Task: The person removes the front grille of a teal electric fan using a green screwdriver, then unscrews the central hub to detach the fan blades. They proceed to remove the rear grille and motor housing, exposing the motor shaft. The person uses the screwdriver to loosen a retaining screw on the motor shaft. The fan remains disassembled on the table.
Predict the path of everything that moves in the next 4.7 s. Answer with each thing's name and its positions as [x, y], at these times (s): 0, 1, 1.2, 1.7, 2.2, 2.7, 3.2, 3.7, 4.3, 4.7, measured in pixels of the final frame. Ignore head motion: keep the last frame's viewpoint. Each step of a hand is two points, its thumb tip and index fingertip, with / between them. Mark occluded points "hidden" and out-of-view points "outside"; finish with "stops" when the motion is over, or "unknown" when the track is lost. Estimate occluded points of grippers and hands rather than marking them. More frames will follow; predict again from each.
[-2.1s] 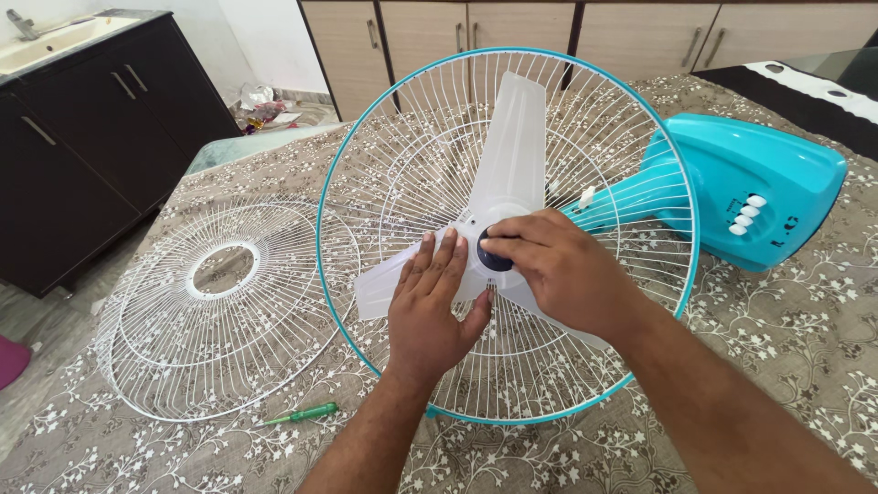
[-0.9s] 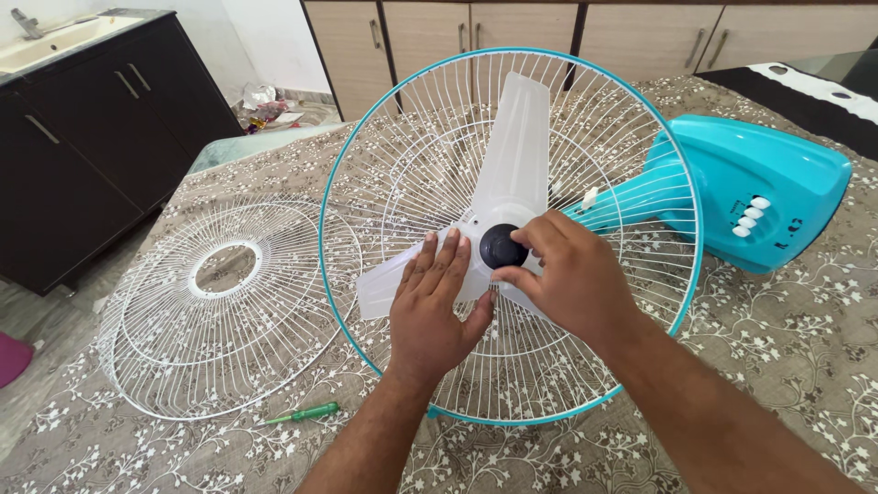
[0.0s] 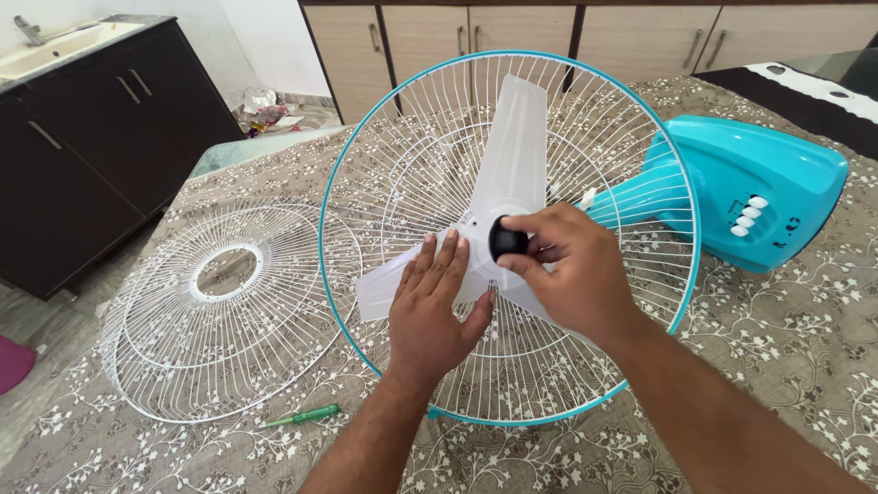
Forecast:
black blade cap: [508, 240] [361, 341] [298, 358] [326, 382] stops
translucent three-wing fan blade: [494, 242] [494, 242] [494, 242] [494, 242] [505, 247] [510, 243] [509, 243] [508, 246] [511, 247] [513, 256]
left hand: [487, 293]/[462, 241] [389, 353]/[355, 311] [328, 366]/[290, 337] [338, 361]/[305, 337] [472, 267]/[444, 226] [496, 258]/[469, 225] [498, 262]/[471, 232] [501, 262]/[472, 237] [504, 264]/[472, 238] [504, 270]/[474, 244]
right hand: [505, 264]/[507, 226] [452, 333]/[445, 312] [466, 319]/[459, 304] [535, 255]/[538, 252] [525, 258]/[545, 241] [515, 258]/[523, 257] [516, 256]/[524, 260] [515, 259]/[528, 259] [517, 262]/[533, 265] [517, 269]/[533, 268]

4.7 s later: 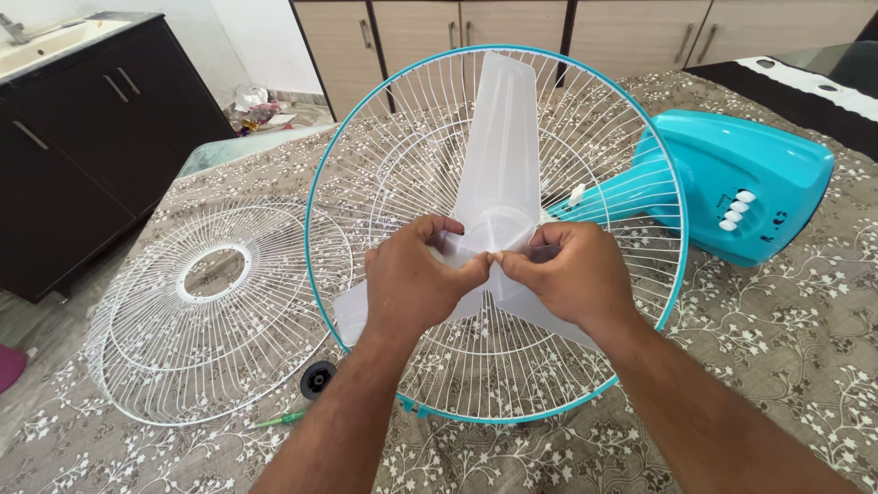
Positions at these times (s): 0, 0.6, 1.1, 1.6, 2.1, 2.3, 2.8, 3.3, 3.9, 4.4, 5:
translucent three-wing fan blade: [494, 250] [467, 278] [357, 302] [287, 326] [102, 351] [160, 322] [242, 288] [266, 301] [273, 299] stops
left hand: [488, 265]/[459, 239] [456, 289]/[425, 265] [346, 325]/[315, 297] [262, 434]/[207, 356] [160, 434]/[67, 442] [214, 406]/[141, 407] [267, 363]/[206, 351] [283, 354]/[228, 331] [428, 310]/[420, 267] [466, 266]/[474, 213] [468, 263]/[486, 224]
right hand: [502, 263]/[519, 262] [478, 292]/[495, 289] [462, 321]/[466, 315] [390, 343]/[393, 330] [372, 364]/[377, 324] [372, 405]/[370, 370] [390, 421]/[381, 387] [403, 413]/[395, 379] [489, 289]/[501, 277] [486, 274]/[524, 243] [476, 265]/[512, 236]

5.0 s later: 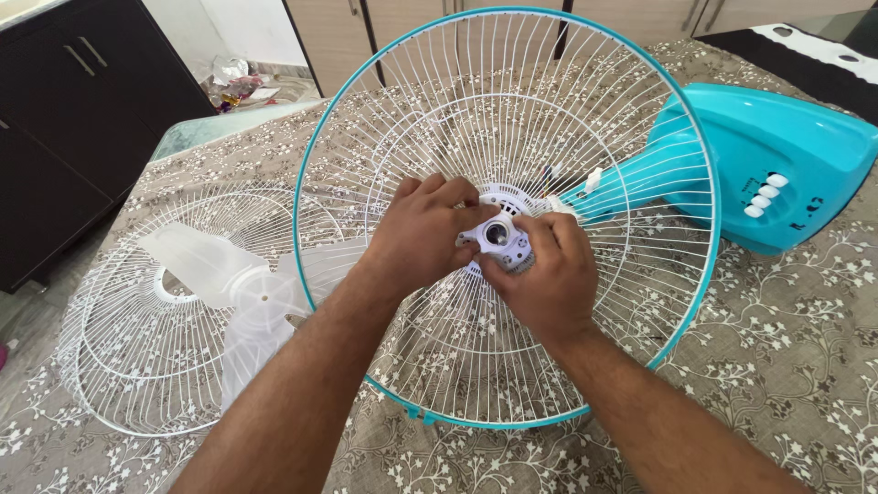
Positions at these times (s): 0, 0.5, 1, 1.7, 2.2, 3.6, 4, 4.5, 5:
left hand: [472, 256]/[491, 214] [470, 255]/[490, 215] [472, 256]/[488, 213] [492, 323]/[472, 210] [468, 333]/[468, 219] [485, 259]/[476, 223] [491, 256]/[472, 227] [503, 252]/[478, 257] [471, 253]/[487, 211]
right hand: [480, 258]/[519, 226] [487, 255]/[513, 226] [486, 258]/[513, 224] [483, 256]/[498, 217] [484, 255]/[490, 212] [504, 262]/[523, 220] [508, 255]/[516, 213] [513, 244]/[489, 210] [477, 268]/[526, 223]

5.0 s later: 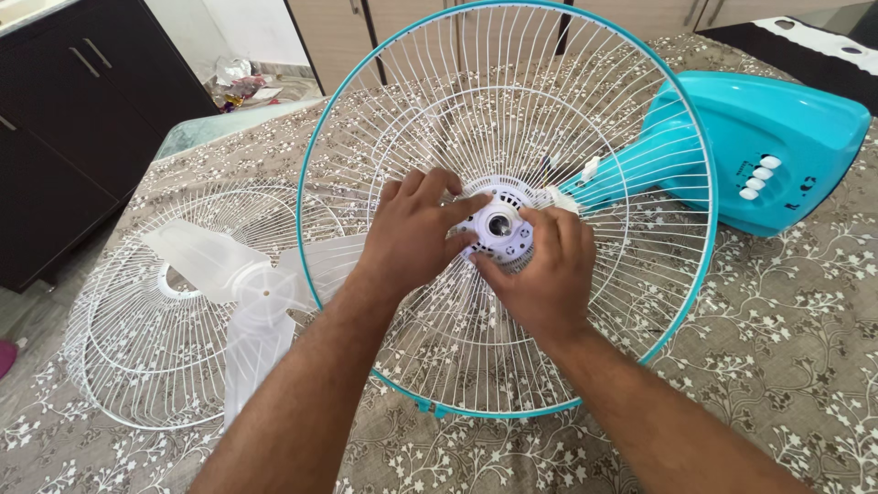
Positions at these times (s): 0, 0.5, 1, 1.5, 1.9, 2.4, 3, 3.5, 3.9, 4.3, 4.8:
left hand: [470, 245]/[485, 203] [477, 246]/[487, 205] [493, 252]/[473, 237] [478, 240]/[461, 188] [473, 241]/[487, 207] [487, 249]/[473, 221] [463, 244]/[444, 190] [467, 248]/[481, 195] [484, 250]/[476, 216] [500, 273]/[481, 249] [477, 240]/[462, 199]
right hand: [476, 260]/[524, 214] [489, 250]/[515, 214] [512, 244]/[489, 211] [498, 252]/[525, 194] [485, 257]/[525, 214] [508, 250]/[504, 200] [511, 242]/[549, 188] [482, 260]/[533, 218] [499, 251]/[524, 214] [517, 241]/[490, 207] [505, 249]/[534, 200]

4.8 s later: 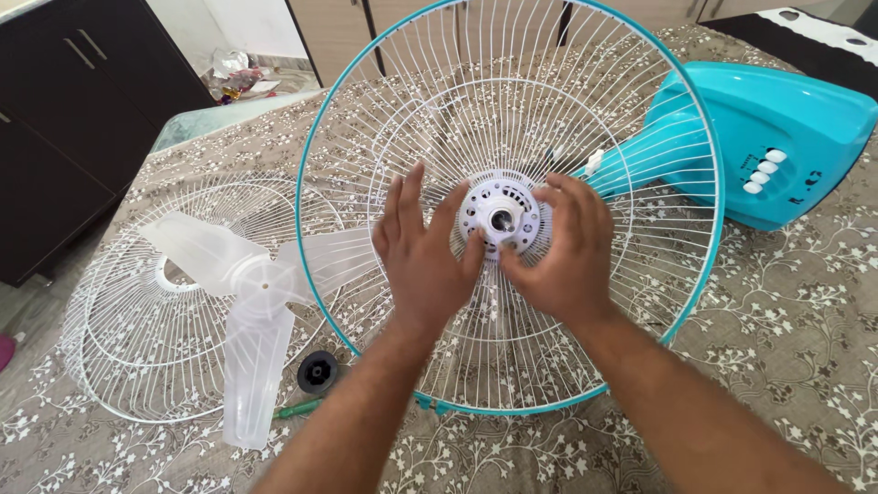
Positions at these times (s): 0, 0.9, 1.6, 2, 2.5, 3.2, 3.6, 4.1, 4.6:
left hand: [478, 234]/[463, 193] [503, 258]/[488, 247] [456, 246]/[456, 193] [479, 243]/[470, 209] [517, 279]/[490, 248] [479, 244]/[474, 212] [491, 251]/[476, 232] [506, 274]/[496, 249] [480, 248]/[489, 204]
right hand: [507, 244]/[537, 194] [522, 231]/[500, 202] [489, 264]/[529, 209] [493, 249]/[515, 204] [515, 219]/[498, 201] [498, 254]/[524, 208] [512, 245]/[505, 202] [521, 218]/[503, 189] [497, 250]/[516, 200]

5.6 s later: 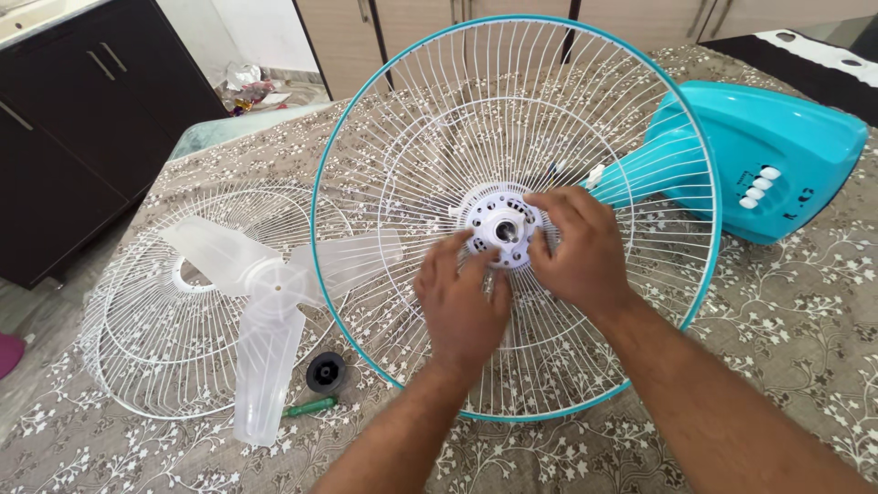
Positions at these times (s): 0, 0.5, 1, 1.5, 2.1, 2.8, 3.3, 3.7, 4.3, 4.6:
left hand: [507, 276]/[494, 247] [495, 253]/[492, 214] [536, 303]/[505, 258] [481, 256]/[479, 204] [494, 259]/[490, 225] [486, 250]/[492, 200] [493, 260]/[495, 216] [538, 292]/[484, 241] [466, 262]/[456, 210] [478, 258]/[488, 216]
right hand: [533, 235]/[528, 197] [511, 256]/[524, 210] [528, 228]/[515, 205] [514, 264]/[533, 220] [520, 259]/[515, 217] [510, 263]/[531, 212] [515, 256]/[520, 217] [527, 231]/[506, 214] [514, 260]/[535, 215] [493, 263]/[526, 217]

